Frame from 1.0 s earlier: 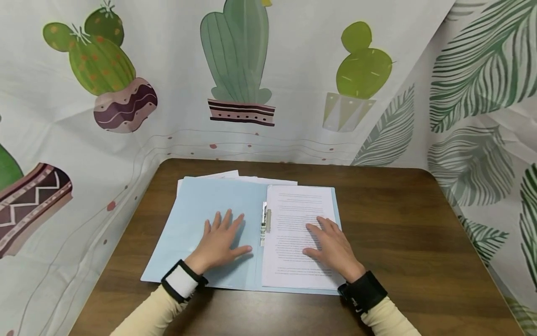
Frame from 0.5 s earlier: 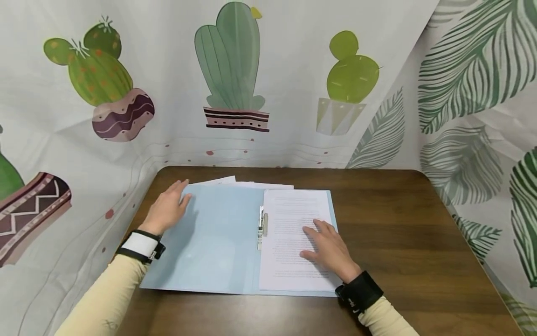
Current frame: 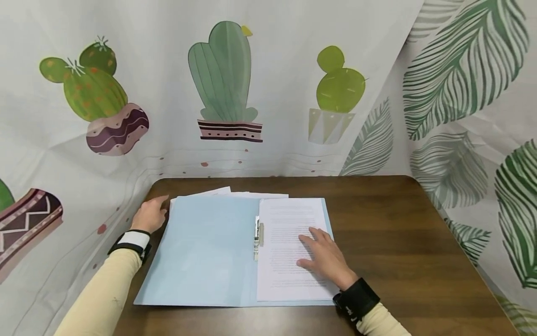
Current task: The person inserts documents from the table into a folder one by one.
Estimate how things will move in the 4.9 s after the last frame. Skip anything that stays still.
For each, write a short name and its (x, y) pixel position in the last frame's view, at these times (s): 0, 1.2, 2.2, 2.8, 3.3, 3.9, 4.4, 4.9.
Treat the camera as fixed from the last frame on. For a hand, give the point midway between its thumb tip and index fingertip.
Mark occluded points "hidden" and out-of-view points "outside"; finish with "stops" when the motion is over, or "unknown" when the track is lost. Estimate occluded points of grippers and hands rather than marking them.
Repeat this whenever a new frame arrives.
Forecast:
technical drawing sheet with red stamps: (208, 193) (207, 193) (186, 192) (159, 213) (153, 208) (164, 178) (207, 183) (242, 207)
left hand: (163, 203) (169, 209) (158, 201) (139, 192) (130, 173) (139, 149) (163, 147) (198, 167)

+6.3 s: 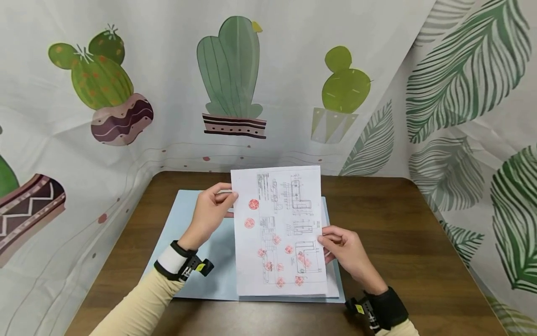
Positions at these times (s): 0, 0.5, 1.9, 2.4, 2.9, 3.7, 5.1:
technical drawing sheet with red stamps: (279, 231) (297, 234) (308, 239) (301, 239) (295, 242) stops
left hand: (234, 192) (231, 204) (234, 253) unknown
right hand: (313, 237) (329, 238) (338, 243) (332, 244) (328, 246) (325, 248) (324, 223)

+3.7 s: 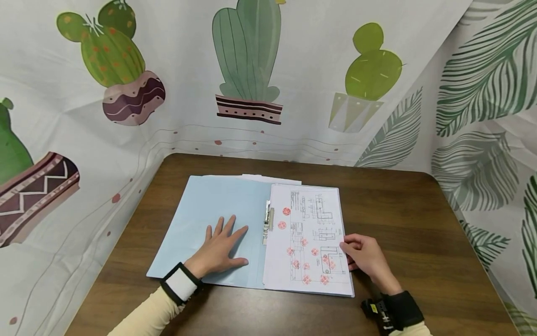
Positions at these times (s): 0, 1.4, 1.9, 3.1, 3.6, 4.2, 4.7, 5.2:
technical drawing sheet with red stamps: (306, 238) (295, 238) (284, 251) stops
printed text sheet with small diagram: (281, 181) (281, 181) (281, 181) (281, 181) (268, 182) (266, 180) (266, 180) (277, 175)
right hand: (337, 242) (338, 217) (315, 182) (291, 182) (289, 184) (289, 184) (290, 179) (299, 163)

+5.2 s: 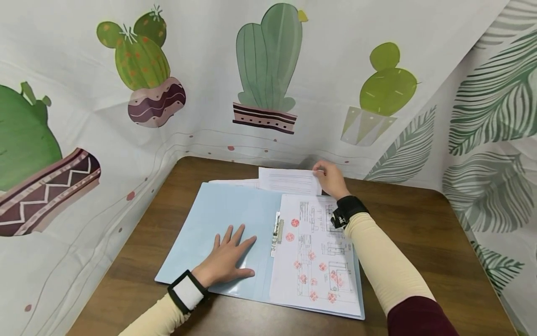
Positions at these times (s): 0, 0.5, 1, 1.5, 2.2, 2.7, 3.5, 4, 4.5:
printed text sheet with small diagram: (290, 182) (302, 176) (323, 162) (355, 153) (370, 187) (368, 210) (354, 230) (343, 237) (334, 242)
right hand: (309, 172) (326, 154) (362, 129) (405, 120) (419, 146) (407, 164) (382, 181) (368, 188) (355, 192)

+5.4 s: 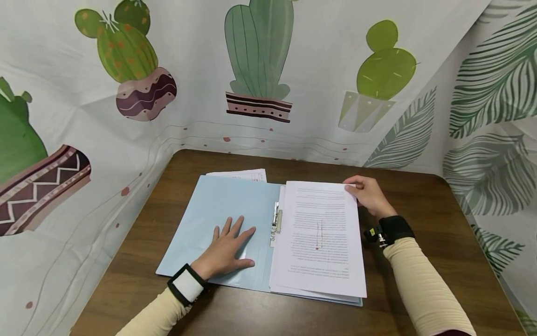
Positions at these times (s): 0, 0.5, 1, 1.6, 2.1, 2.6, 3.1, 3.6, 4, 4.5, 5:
printed text sheet with small diagram: (321, 236) (317, 238) (314, 240) (313, 241) (313, 241) (314, 241) (313, 241) (313, 242) (313, 242) (305, 246) (305, 246)
right hand: (340, 185) (337, 186) (334, 187) (332, 189) (330, 192) (330, 194) (330, 195) (330, 195) (331, 193) (348, 178) (338, 164)

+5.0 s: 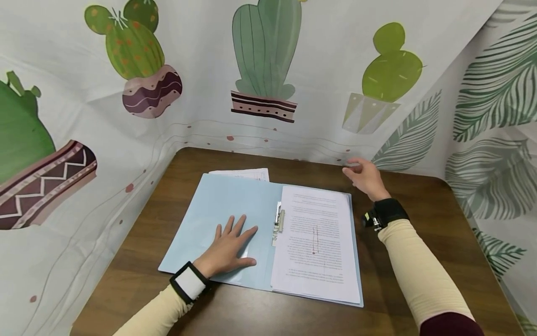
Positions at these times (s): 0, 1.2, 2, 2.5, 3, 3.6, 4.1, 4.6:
white sheet with line drawings: (246, 174) (246, 174) (243, 174) (242, 175) (242, 173) (242, 173) (240, 168) (242, 161)
right hand: (341, 165) (277, 163) (263, 170) (261, 169) (260, 177) (259, 179) (259, 165) (261, 150)

